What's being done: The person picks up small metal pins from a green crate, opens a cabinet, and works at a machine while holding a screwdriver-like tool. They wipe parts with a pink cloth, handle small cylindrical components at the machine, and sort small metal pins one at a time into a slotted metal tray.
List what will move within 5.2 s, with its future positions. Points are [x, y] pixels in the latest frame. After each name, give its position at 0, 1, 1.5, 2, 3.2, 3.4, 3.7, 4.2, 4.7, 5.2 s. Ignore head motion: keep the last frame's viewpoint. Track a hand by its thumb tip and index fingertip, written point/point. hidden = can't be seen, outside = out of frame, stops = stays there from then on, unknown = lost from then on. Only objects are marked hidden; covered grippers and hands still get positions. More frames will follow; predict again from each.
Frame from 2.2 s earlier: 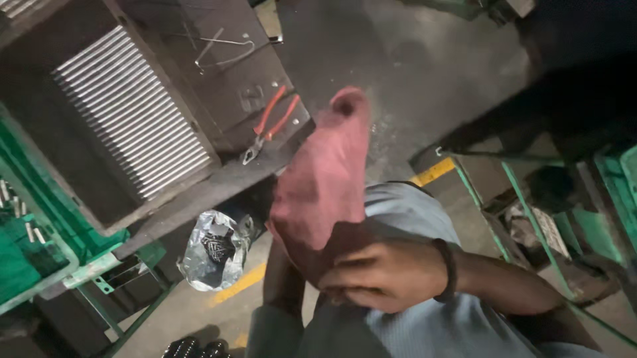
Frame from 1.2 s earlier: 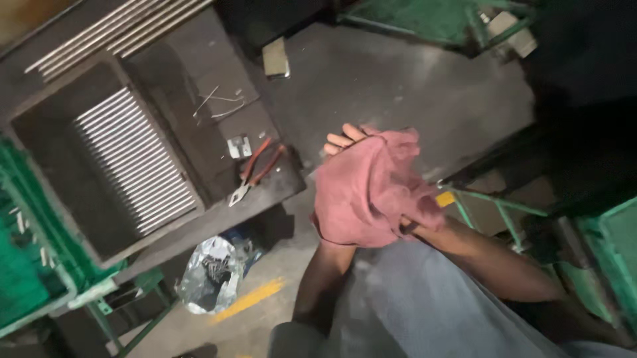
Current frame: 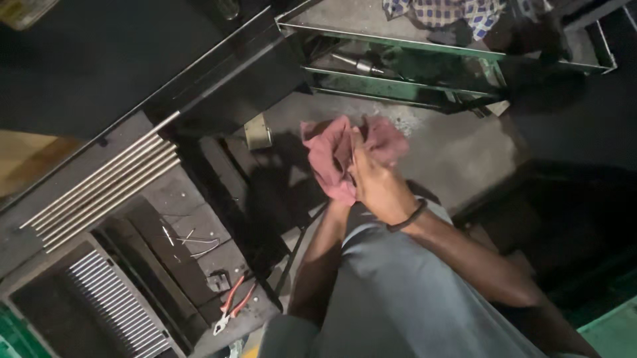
pink cloth: [346, 154] [461, 27] outside outside outside stops
dark sliding machine door with instruction sheets: [110, 70] [110, 70] [110, 70] [110, 70] outside outside outside outside outside outside
left hand: [369, 136]/[363, 122] outside outside [383, 44]/[390, 43] outside outside outside outside outside outside
right hand: [349, 172]/[356, 132] [403, 49]/[405, 38] outside outside outside outside outside outside outside outside

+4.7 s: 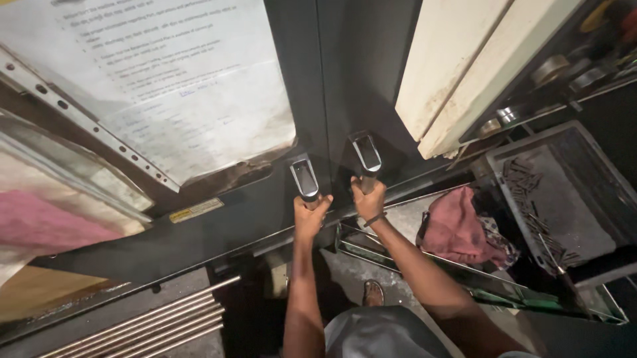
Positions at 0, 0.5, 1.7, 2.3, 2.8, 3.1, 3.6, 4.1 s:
narrow dark sliding machine door with handle: [363, 124] [361, 124] [365, 121] [370, 121] [378, 121] [382, 122] [383, 123] [384, 130]
left hand: [330, 196]/[321, 207] [323, 191]/[321, 201] [333, 200]/[323, 203] [337, 200]/[326, 205] [340, 192]/[330, 193] [343, 192]/[331, 199] [344, 201]/[334, 209] [336, 211]/[325, 217]
right hand: [352, 178]/[356, 188] [352, 178]/[355, 182] [352, 179]/[356, 189] [350, 184]/[358, 186] [359, 175]/[362, 185] [363, 173]/[365, 182] [364, 177]/[367, 183] [368, 180]/[375, 189]

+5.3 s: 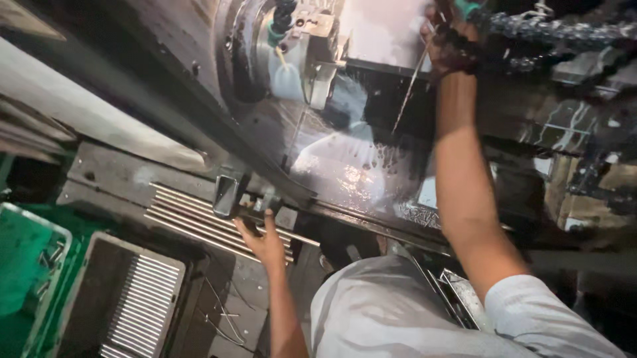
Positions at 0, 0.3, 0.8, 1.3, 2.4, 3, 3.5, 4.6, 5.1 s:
short hollow metal sleeve: hidden hidden [423, 208] [397, 239] [196, 184] [199, 185] [213, 188] stops
left hand: [267, 210]/[244, 207] [314, 227]/[304, 219] [409, 216]/[415, 198] [407, 249]/[413, 240] [202, 180]/[201, 173] [204, 183]/[206, 176] [214, 186]/[219, 178] stops
right hand: outside [448, 39]/[436, 10] [415, 208]/[426, 205] outside [528, 285]/[565, 314] [510, 304]/[520, 314] [372, 240]/[376, 239] [357, 65]/[358, 54] [373, 66]/[365, 68]

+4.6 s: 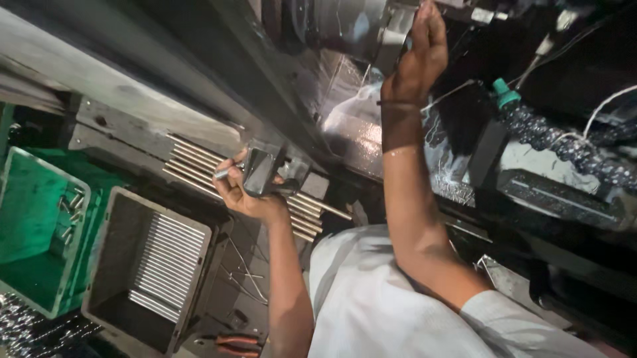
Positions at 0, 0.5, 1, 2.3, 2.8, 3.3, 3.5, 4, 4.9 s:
dark sliding machine door with instruction sheets: [159, 85] [159, 85] [159, 85] [238, 126] [387, 164] [466, 200] [462, 228] hidden hidden
short hollow metal sleeve: [225, 173] [226, 171] [226, 174] [298, 180] [442, 218] [496, 231] [489, 237] [528, 302] outside
long steel rod: [423, 8] [427, 10] [439, 16] hidden hidden hidden hidden hidden hidden
left hand: [231, 170]/[231, 161] [232, 168]/[234, 161] [231, 170]/[235, 161] [307, 182]/[315, 178] [447, 229]/[451, 225] [516, 249]/[514, 240] [501, 243]/[510, 236] [484, 222]/[478, 194] outside
right hand: [424, 13]/outside [449, 17]/[434, 17] [440, 16]/[427, 17] [437, 92]/[430, 76] outside outside outside [561, 350]/[559, 350] outside

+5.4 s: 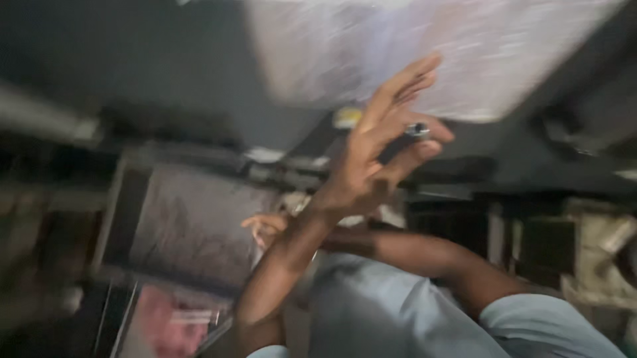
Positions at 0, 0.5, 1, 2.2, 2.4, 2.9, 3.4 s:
short hollow metal sleeve: [417, 130] [603, 112] [387, 111] [342, 107] [412, 56] [401, 39] [211, 124]
dark sliding machine door with window: [418, 65] [435, 4] outside outside stops
small slim metal pin: [319, 231] [415, 218] [424, 177] hidden hidden hidden hidden
small slim metal pin: hidden hidden hidden outside [417, 31] [407, 33] [224, 105]
left hand: [429, 143]/[431, 123] [612, 133]/[629, 119] [403, 121]/[408, 108] [330, 88]/[322, 71] [414, 55]/[415, 36] [408, 36]/[407, 24] [218, 92]/[196, 106]
right hand: [269, 222]/[260, 220] [417, 220]/[417, 208] [443, 184]/[428, 176] outside [426, 19]/[429, 21] outside outside

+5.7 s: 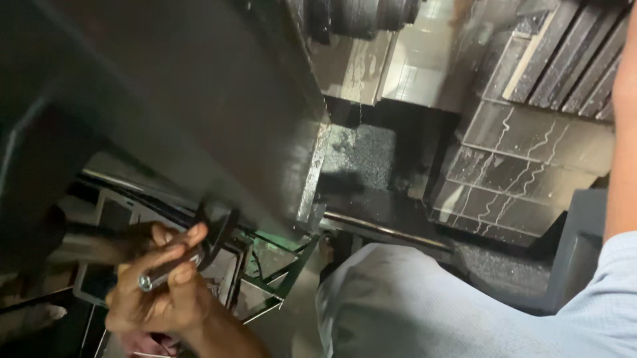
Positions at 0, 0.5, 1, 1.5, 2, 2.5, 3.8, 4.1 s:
short hollow metal sleeve: [154, 280] [167, 289] [282, 342] outside outside [312, 333] outside outside
dark sliding machine door with window: [149, 114] [125, 222] [228, 294] [395, 300] [362, 258] hidden hidden hidden
small slim metal pin: [174, 265] [187, 280] [295, 343] outside outside [314, 326] outside outside
left hand: [184, 258]/[173, 246] [197, 285]/[194, 259] outside/[325, 330] outside outside [318, 342]/[321, 332] outside outside

